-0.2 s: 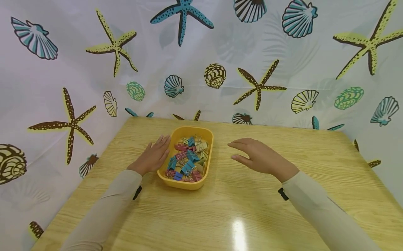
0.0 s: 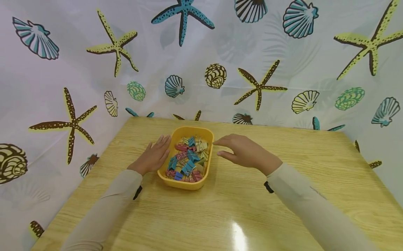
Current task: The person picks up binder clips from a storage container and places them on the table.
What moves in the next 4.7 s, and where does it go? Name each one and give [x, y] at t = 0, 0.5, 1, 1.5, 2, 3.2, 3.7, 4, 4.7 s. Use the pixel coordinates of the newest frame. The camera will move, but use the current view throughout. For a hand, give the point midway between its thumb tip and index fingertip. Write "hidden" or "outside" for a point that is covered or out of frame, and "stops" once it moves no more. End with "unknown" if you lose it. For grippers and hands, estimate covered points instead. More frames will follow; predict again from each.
pink binder clip: hidden hidden hidden hidden [183, 178] [215, 144] [232, 144] [233, 148] [230, 153]
right hand: [215, 149] [189, 158] [183, 172] [184, 171] [183, 167] [216, 134] [233, 134] [232, 137] [228, 143]

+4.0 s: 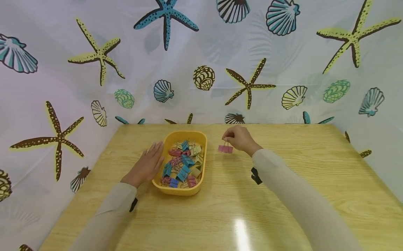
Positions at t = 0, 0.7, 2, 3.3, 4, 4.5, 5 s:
right hand: [224, 138] [221, 144] [221, 144] [191, 150] [175, 170] [181, 178] [181, 178]

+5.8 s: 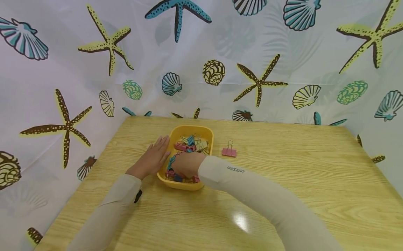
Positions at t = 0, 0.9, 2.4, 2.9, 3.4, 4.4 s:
pink binder clip: [195, 179] [190, 178] [237, 146] [245, 152] [244, 154] [241, 154]
right hand: [189, 176] [190, 174] [235, 138] [243, 142] [241, 144] [237, 143]

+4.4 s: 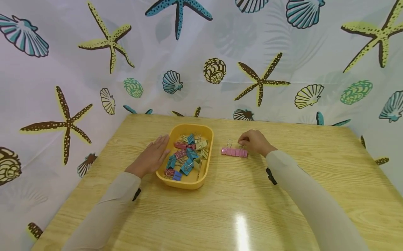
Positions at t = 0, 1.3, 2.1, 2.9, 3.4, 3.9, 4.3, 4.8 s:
right hand: [238, 142] [229, 138] [197, 159] [193, 171] stops

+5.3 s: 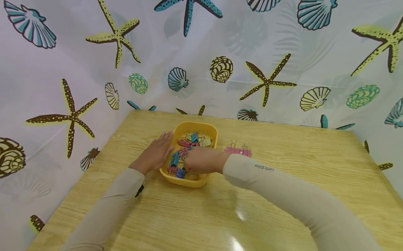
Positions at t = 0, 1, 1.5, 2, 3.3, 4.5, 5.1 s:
pale yellow binder clip: hidden [186, 165] [199, 149] [220, 138] [260, 139] [259, 154] [258, 153]
right hand: [194, 170] [188, 156] [200, 141] [220, 130] [259, 129] [258, 140] [258, 140]

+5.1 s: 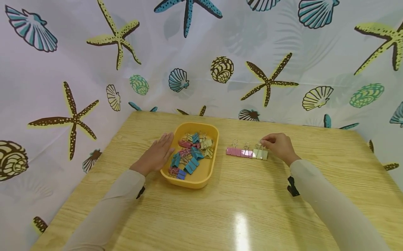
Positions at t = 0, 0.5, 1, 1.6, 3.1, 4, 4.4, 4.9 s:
right hand: [259, 141] [259, 141] [258, 141] [258, 139] [189, 145] [178, 168] stops

